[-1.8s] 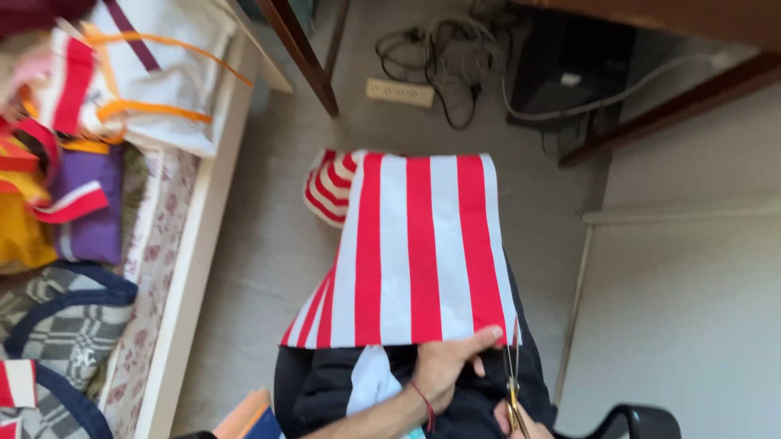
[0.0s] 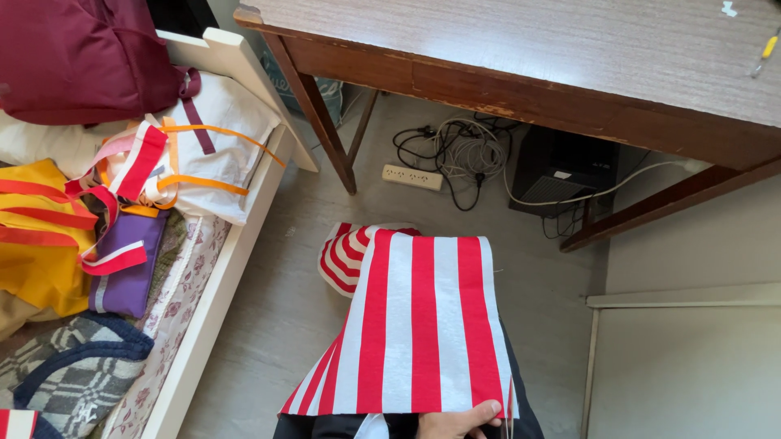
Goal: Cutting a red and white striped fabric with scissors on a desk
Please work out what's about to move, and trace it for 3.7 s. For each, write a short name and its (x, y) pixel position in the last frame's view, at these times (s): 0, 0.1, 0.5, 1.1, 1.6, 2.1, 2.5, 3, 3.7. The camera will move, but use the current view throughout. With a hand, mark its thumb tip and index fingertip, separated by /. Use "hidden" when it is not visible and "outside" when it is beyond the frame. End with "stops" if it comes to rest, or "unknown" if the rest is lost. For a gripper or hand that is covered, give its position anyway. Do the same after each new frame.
left hand: (500, 404)/(488, 406) (500, 405)/(489, 407) (498, 408)/(492, 418) stops

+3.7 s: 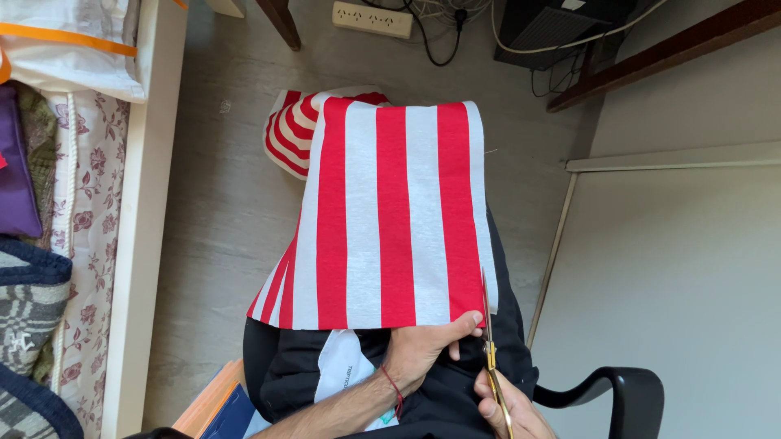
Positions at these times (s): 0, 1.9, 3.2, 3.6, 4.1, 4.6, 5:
red and white striped fabric: (388, 217) (388, 217) (395, 221) (398, 223) (400, 225) stops
gold-handled scissors: (491, 349) (490, 339) (491, 337) (491, 330) (491, 322) (492, 314) (492, 308)
left hand: (479, 313)/(476, 321) (477, 319)/(489, 300) (483, 330)/(506, 325) (483, 335)/(506, 326) (484, 337)/(506, 330) (490, 337)/(474, 341) (490, 341)/(461, 351)
right hand: (482, 399)/(484, 401) (494, 387)/(491, 404) (486, 378)/(482, 391) (489, 368)/(478, 384) (487, 363)/(459, 353) (493, 351)/(462, 355) (483, 347)/(485, 368)

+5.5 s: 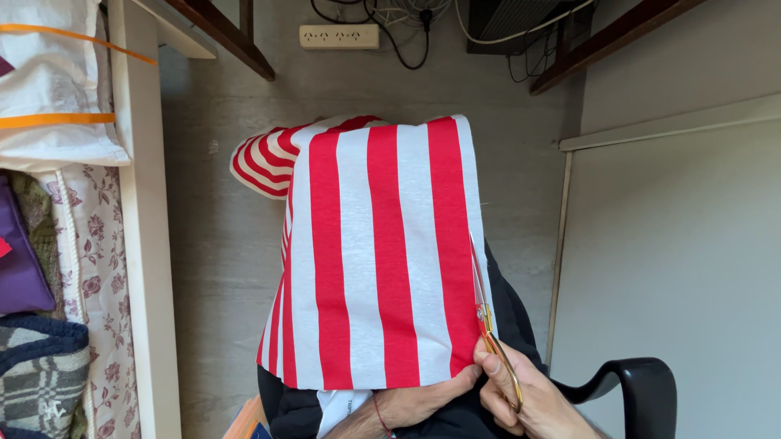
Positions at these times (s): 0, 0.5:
left hand: (483, 362)/(469, 364) (478, 372)/(484, 345)

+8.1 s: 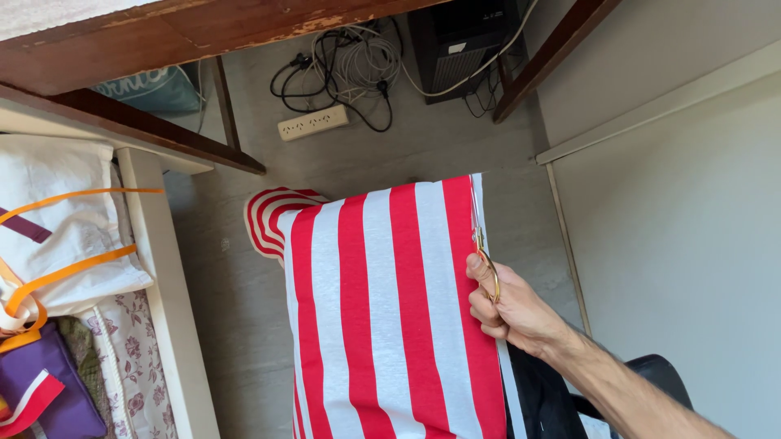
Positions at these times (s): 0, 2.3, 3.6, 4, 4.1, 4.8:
red and white striped fabric: hidden (378, 297) (336, 354) (352, 335) (351, 333) (362, 324)
gold-handled scissors: (480, 241) (477, 215) (488, 347) (497, 355) (497, 360) (498, 373)
right hand: (475, 251)/(472, 281) (473, 239)/(476, 260) (485, 377)/(463, 350) (498, 391)/(475, 367) (501, 397)/(500, 406) (499, 412)/(492, 419)

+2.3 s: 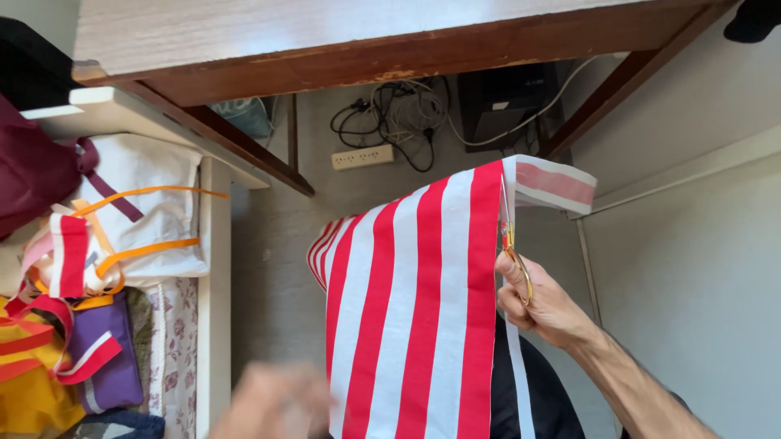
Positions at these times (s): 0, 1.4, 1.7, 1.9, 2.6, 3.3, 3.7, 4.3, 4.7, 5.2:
red and white striped fabric: (412, 299) (368, 346) (381, 339) (380, 334) (390, 330) (393, 330) stops
gold-handled scissors: (508, 238) (506, 373) (514, 382) (514, 387) (513, 395) (515, 399) (510, 393) (509, 391) stops
left hand: (314, 345)/(322, 346) outside/(440, 405) (491, 413)/(470, 387) (480, 403)/(475, 398) (484, 427)/(478, 425) (482, 427)/(483, 427) (481, 438)/outside outside outside outside
right hand: (503, 258)/(503, 279) (500, 400)/(481, 375) (512, 416)/(491, 394) (514, 422)/(513, 434) (512, 429)/outside outside (509, 427)/(487, 429) (506, 431)/(483, 413) (507, 418)/(487, 427) (500, 418)/(481, 412)

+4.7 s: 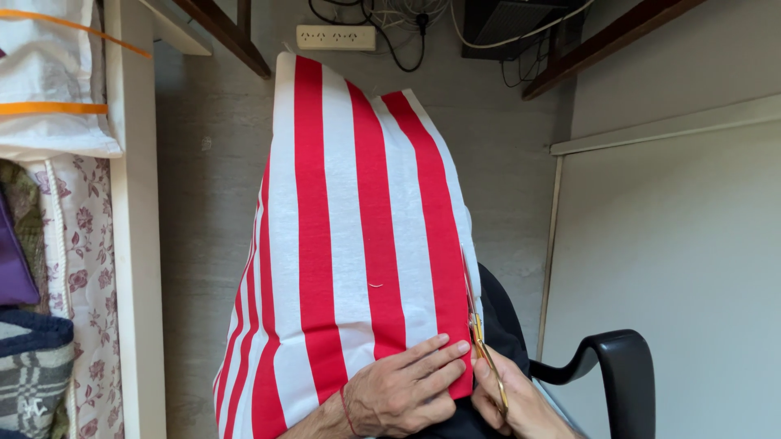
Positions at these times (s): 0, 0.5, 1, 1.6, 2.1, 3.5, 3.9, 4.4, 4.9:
gold-handled scissors: (476, 328) (475, 326) (481, 318) (474, 309) (479, 309) (462, 336) stops
left hand: (448, 398)/(447, 399) (451, 399)/(446, 403) (455, 395)/(442, 388) (483, 407)/(493, 358) (443, 421)/(446, 438) (438, 418)/(456, 394) stops
right hand: (472, 362)/(445, 364) (464, 361)/(441, 349) (485, 348)/(473, 370) (470, 338)/(473, 364) (488, 334)/(484, 366) (461, 376)/(428, 356) (458, 374)/(427, 358) (457, 372)/(427, 350) (452, 365)/(429, 346)

